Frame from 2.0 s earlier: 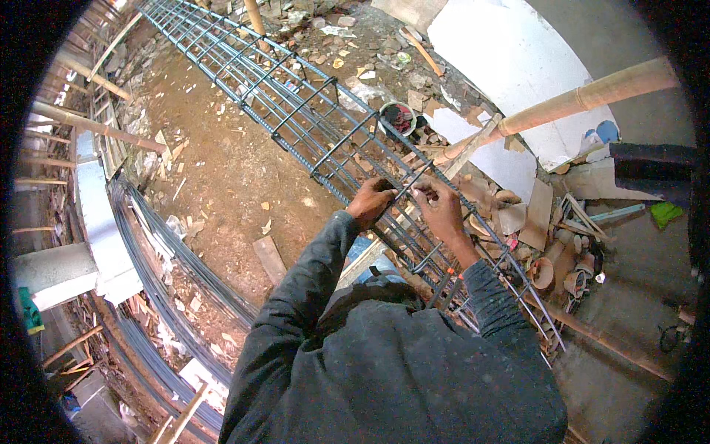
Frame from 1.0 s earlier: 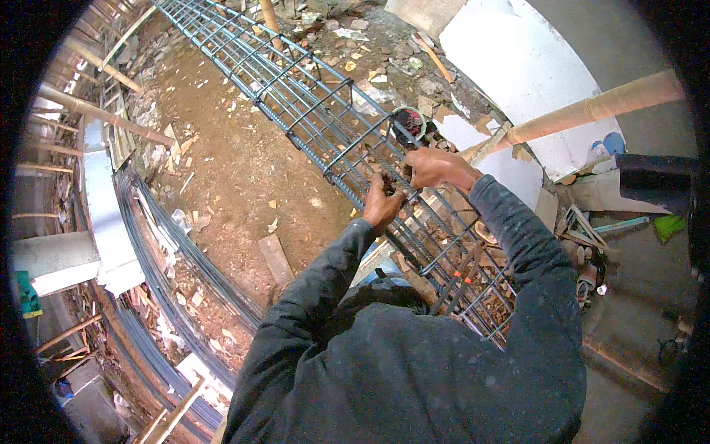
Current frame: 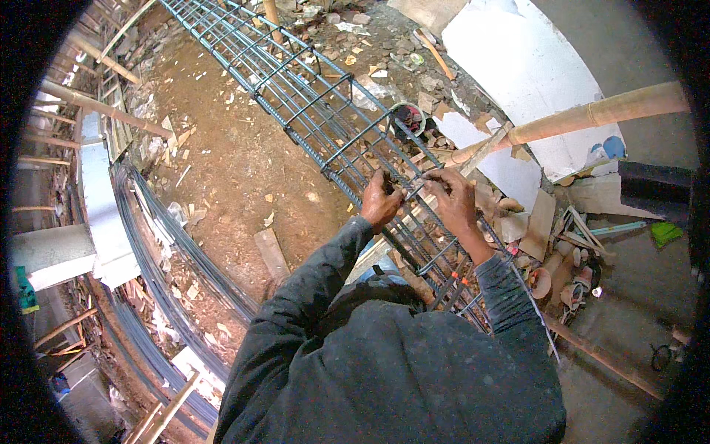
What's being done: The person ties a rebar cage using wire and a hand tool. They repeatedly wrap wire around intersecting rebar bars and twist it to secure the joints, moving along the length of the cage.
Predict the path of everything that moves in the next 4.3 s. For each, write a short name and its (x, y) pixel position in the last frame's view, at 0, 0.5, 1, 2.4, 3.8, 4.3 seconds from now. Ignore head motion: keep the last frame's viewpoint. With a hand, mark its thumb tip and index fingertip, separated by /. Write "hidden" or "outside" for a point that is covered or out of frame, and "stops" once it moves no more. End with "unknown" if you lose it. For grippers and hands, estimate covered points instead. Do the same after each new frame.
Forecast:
left hand: (404, 190)/(392, 181) (405, 190)/(401, 182) (408, 190)/(408, 183) (404, 192)/(402, 172) (406, 200)/(406, 196) (402, 192)/(393, 183)
right hand: (430, 183)/(430, 176) (436, 191)/(435, 185) (406, 167)/(410, 160) (406, 182)/(412, 170) (432, 215)/(420, 206) (414, 196)/(421, 189)

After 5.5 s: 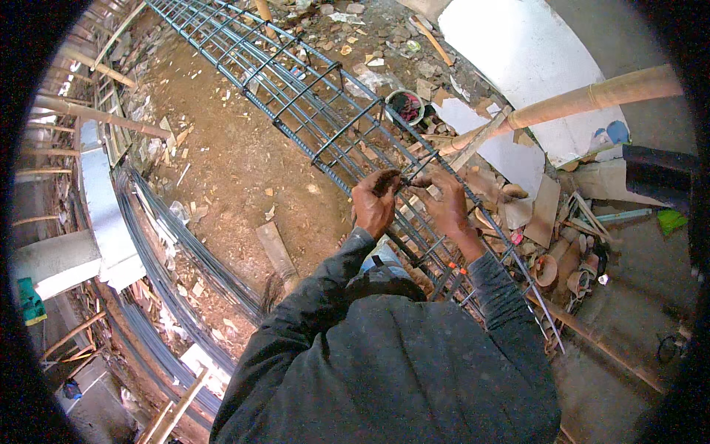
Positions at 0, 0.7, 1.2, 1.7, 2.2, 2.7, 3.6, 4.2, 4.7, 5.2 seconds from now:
pliers with orange-trimmed dark handles: (456, 272) (456, 272) (456, 272) (456, 272) (456, 272) (462, 271) (474, 270) (446, 199) (452, 194) (445, 187)
thin piece of tie wire: (405, 182) (407, 183) (403, 178) (401, 179) (406, 178) (409, 181) (417, 186) (421, 187) stops
left hand: (396, 180)/(395, 174) (402, 182)/(389, 157) (406, 179)/(390, 162) (391, 176)/(383, 161) (392, 172)/(381, 151) (402, 163)/(413, 172) (399, 156)/(418, 174) (402, 158)/(419, 178) (409, 163)/(424, 183) (409, 161)/(422, 183)
right hand: (417, 190)/(420, 182) (418, 194)/(419, 182) (418, 187)/(408, 172) (418, 180)/(415, 176) (416, 184)/(422, 179) (410, 178)/(421, 186) (473, 272)/(482, 263) (484, 215)/(465, 188) (496, 219)/(473, 188) (492, 213)/(471, 183)

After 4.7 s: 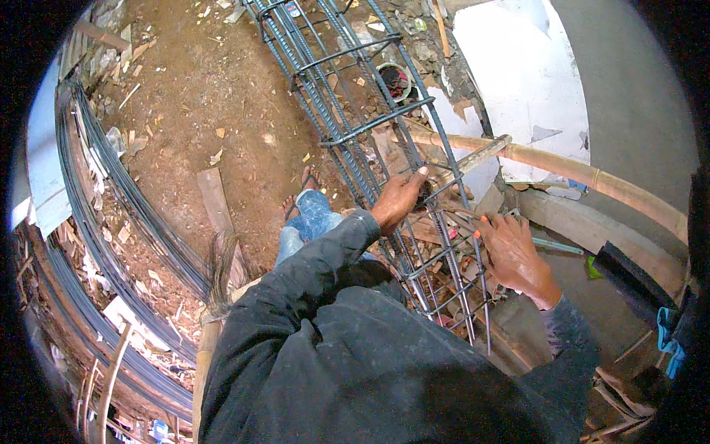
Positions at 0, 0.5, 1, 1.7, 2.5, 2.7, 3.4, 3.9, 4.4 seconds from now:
pliers with orange-trimmed dark handles: (473, 231) (467, 220) (466, 236) (468, 232) (461, 235) (450, 253) (454, 255) (456, 282) (463, 282)
left hand: (422, 170)/(426, 192) (426, 170)/(427, 193) (424, 169)/(428, 191) (422, 170)/(426, 188) (415, 165)/(424, 182) (409, 157)/(422, 171) (417, 216)/(415, 176) (455, 266)/(490, 249) (466, 268)/(503, 251)
right hand: (493, 257)/(483, 223) (490, 250)/(482, 218) (462, 248)/(463, 245) (478, 253)/(482, 229) (456, 257)/(463, 233) (446, 267)/(429, 274) (459, 266)/(442, 263) (471, 271)/(458, 262) (475, 268)/(466, 265)

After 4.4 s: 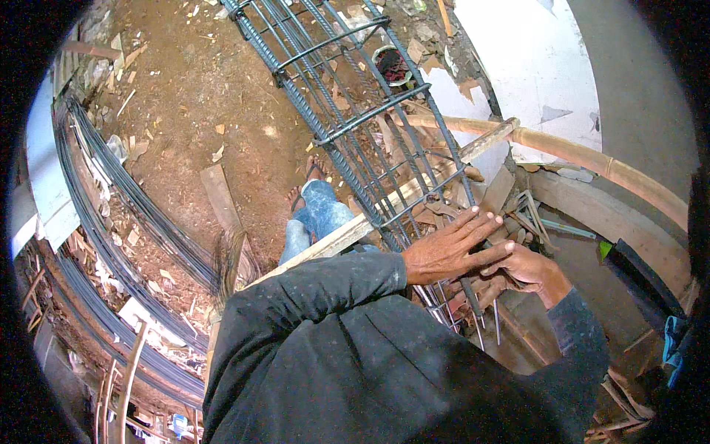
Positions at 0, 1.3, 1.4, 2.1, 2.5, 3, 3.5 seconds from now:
pliers with orange-trimmed dark handles: (466, 282) hidden hidden (474, 270) (478, 262) (482, 254) (459, 244)
left hand: (470, 265)/(509, 250) (478, 257)/(504, 242) (478, 259)/(503, 243) (468, 251)/(498, 226) (481, 226)/(486, 215) (477, 243)/(493, 222) (355, 246)/(414, 165)
right hand: (479, 265)/(470, 261) (498, 244)/(493, 227) (497, 244)/(492, 225) (468, 254)/(459, 261) (492, 269)/(505, 228) (481, 268)/(485, 250) (448, 293)/(465, 232)

